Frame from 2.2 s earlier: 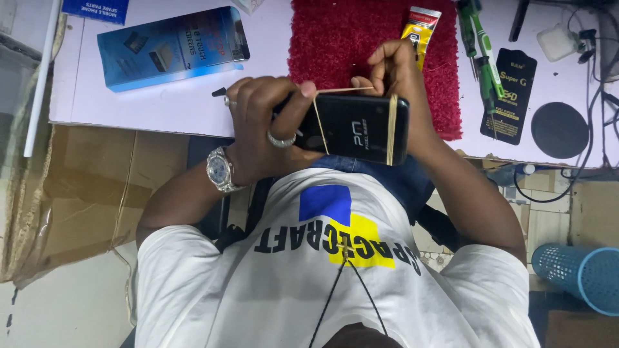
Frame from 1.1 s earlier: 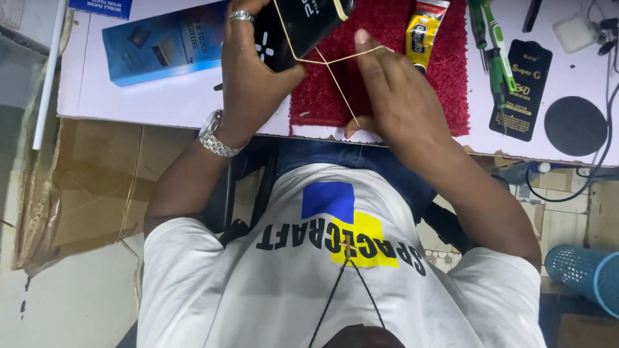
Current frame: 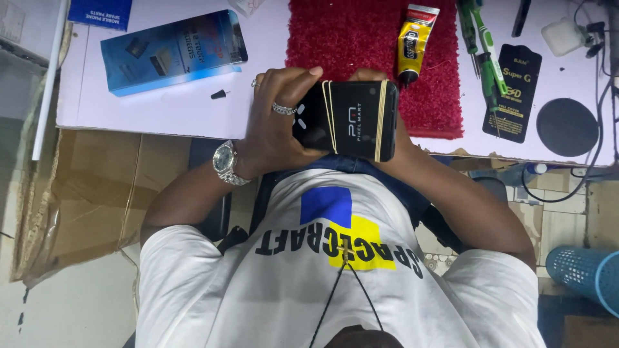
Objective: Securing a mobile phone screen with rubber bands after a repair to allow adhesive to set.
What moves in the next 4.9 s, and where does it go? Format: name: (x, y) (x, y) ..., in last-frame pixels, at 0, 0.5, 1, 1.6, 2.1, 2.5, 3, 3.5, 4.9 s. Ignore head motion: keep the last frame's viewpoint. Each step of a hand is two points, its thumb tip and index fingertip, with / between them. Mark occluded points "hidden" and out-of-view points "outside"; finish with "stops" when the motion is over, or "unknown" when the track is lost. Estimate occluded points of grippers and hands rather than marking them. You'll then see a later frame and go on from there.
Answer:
black smartphone: (340, 120) (310, 127) (288, 50) (353, 127) (344, 150) (330, 174) (318, 122) (331, 73) (364, 142)
tan rubber band: (330, 116) (299, 117) (318, 78) (353, 118) (330, 134) (320, 152) (305, 117) (335, 106) (347, 144)
left hand: (347, 146)/(316, 72) (320, 145)/(265, 78) (294, 90)/(257, 27) (343, 158)/(338, 85) (344, 174)/(320, 104) (315, 172)/(308, 119) (330, 147)/(291, 70) (320, 126)/(311, 63) (336, 184)/(353, 116)
right hand: (352, 102)/(355, 87) (368, 103)/(355, 90) (355, 136)/(414, 25) (357, 123)/(437, 46) (382, 81)/(415, 47) (370, 120)/(361, 90) (371, 147)/(359, 158) (372, 114)/(407, 99) (387, 123)/(445, 11)

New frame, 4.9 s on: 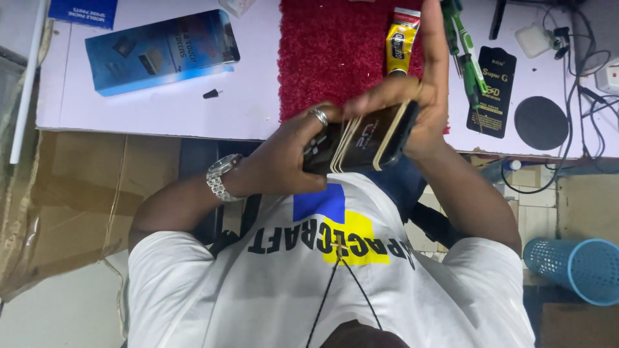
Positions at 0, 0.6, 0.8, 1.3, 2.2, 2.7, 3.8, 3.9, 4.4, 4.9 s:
black smartphone: (360, 141) (349, 52) (346, 55) (350, 61) (345, 63) (343, 70) (339, 66) (340, 64) (344, 77) (343, 80)
tan rubber band: (344, 143) (352, 38) (349, 48) (348, 65) (343, 67) (343, 74) (339, 68) (340, 68) (343, 78) (343, 81)
left hand: (334, 183)/(349, 116) (310, 67)/(315, 32) (309, 61)/(316, 40) (315, 73)/(316, 55) (303, 70)/(312, 55) (309, 78)/(309, 65) (305, 69)/(306, 67) (306, 69)/(307, 67) (307, 48)/(303, 32) (306, 54)/(299, 38)
right hand: (384, 122)/(436, 16) (393, 47)/(337, 40) (386, 52)/(333, 46) (384, 67)/(341, 48) (381, 66)/(329, 52) (377, 69)/(325, 62) (375, 70)/(323, 61) (374, 56)/(319, 59) (395, 64)/(314, 78) (395, 64)/(314, 82)

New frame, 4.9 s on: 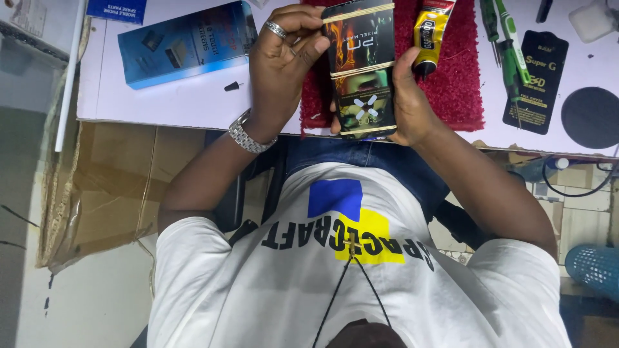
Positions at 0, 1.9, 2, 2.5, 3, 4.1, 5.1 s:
black smartphone: (363, 70) (299, 63) (303, 66) (328, 88) (300, 72) (197, 90) (328, 47)
tan rubber band: (363, 71) (299, 67) (303, 72) (321, 97) (301, 88) (268, 129) (329, 38)
tan rubber band: hidden outside (416, 17) (353, 49) (324, 80) (312, 99) (355, 126)
left hand: (324, 42)/(316, 26) (308, 69)/(290, 46) (313, 74)/(294, 46) (337, 98)/(317, 71) (313, 92)/(280, 55) (237, 126)/(212, 66) (329, 45)/outside
right hand: (419, 52)/(333, 72) outside outside (339, 87)/outside (311, 152)/(358, 52) (397, 118)/(391, 116) (352, 104)/(317, 154)

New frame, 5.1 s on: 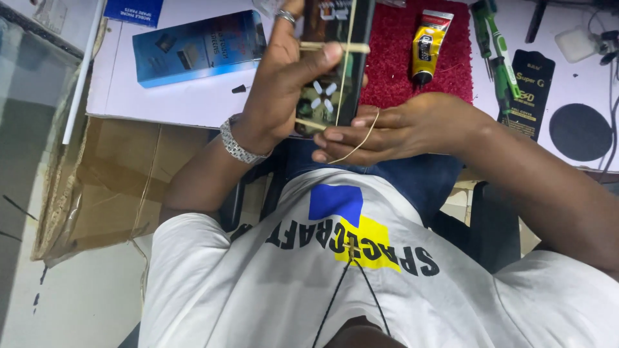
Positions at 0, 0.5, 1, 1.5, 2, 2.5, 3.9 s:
black smartphone: (333, 56) (354, 102) (363, 118) (368, 133) (367, 122) (364, 78) (361, 119)
tan rubber band: (335, 47) (343, 95) (350, 109) (355, 124) (363, 125) (363, 85) (363, 120)
tan rubber band: (356, 130) (370, 118) (386, 132) (388, 149) (378, 137) (387, 78) (370, 102)
left hand: (334, 53)/outside (352, 111)/(354, 39) (356, 130)/(368, 55) (363, 153)/(384, 76) (362, 137)/(378, 67) (362, 99)/(338, 37) (332, 60)/(345, 63)
right hand: (354, 110)/(319, 156) (391, 99)/(349, 139) (420, 108)/(374, 145) (426, 126)/(383, 152) (418, 171)/(406, 213) (419, 103)/(359, 83) (449, 95)/(361, 92)

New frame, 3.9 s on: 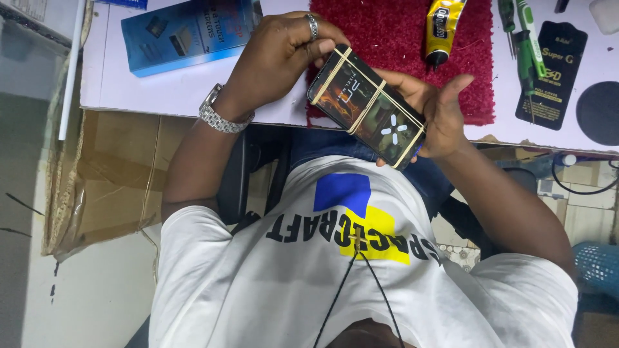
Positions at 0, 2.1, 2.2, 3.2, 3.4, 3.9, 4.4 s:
black smartphone: (366, 106) (343, 83) (342, 85) (282, 47) (282, 45) (290, 47) (305, 55)
tan rubber band: (368, 107) (346, 106) (345, 110) (294, 63) (295, 63) (302, 67) (318, 81)
tan rubber band: (375, 87) (320, 74) (322, 73) (255, 44) (257, 42) (266, 43) (279, 51)
left hand: (333, 41)/(348, 44) (343, 85)/(334, 52) (342, 86)/(336, 48) (278, 39)/outside (281, 37)/outside (291, 43)/outside (311, 58)/(284, 17)

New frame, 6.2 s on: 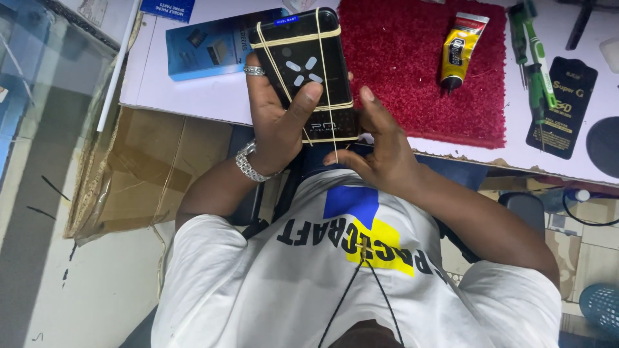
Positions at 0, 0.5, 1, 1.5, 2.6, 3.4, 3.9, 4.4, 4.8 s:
black smartphone: (309, 79) (309, 79) (313, 78) (309, 78) (317, 81) (303, 82) (299, 98) (282, 109) (277, 87)
tan rubber band: (331, 107) (329, 106) (331, 106) (328, 105) (333, 108) (323, 106) (319, 126) (306, 149) (295, 122)
tan rubber band: (280, 77) (280, 77) (284, 76) (283, 77) (291, 79) (272, 80) (269, 97) (248, 100) (243, 86)
tan rubber band: (327, 85) (330, 84) (330, 85) (330, 82) (338, 83) (323, 81) (319, 100) (344, 66) (318, 166)
left hand: (315, 89)/(276, 41) (314, 87)/(281, 40) (317, 85)/(282, 39) (315, 84)/(281, 39) (322, 84)/(294, 39) (306, 85)/(271, 41) (300, 105)/(261, 49) (281, 118)/(270, 67) (269, 89)/(265, 54)
right hand: (329, 159)/(365, 93) (331, 162)/(355, 89) (328, 166)/(356, 87) (327, 158)/(368, 74) (335, 161)/(357, 89) (337, 141)/(351, 83) (348, 96)/(355, 102) (392, 98)/(396, 87) (355, 190)/(363, 202)

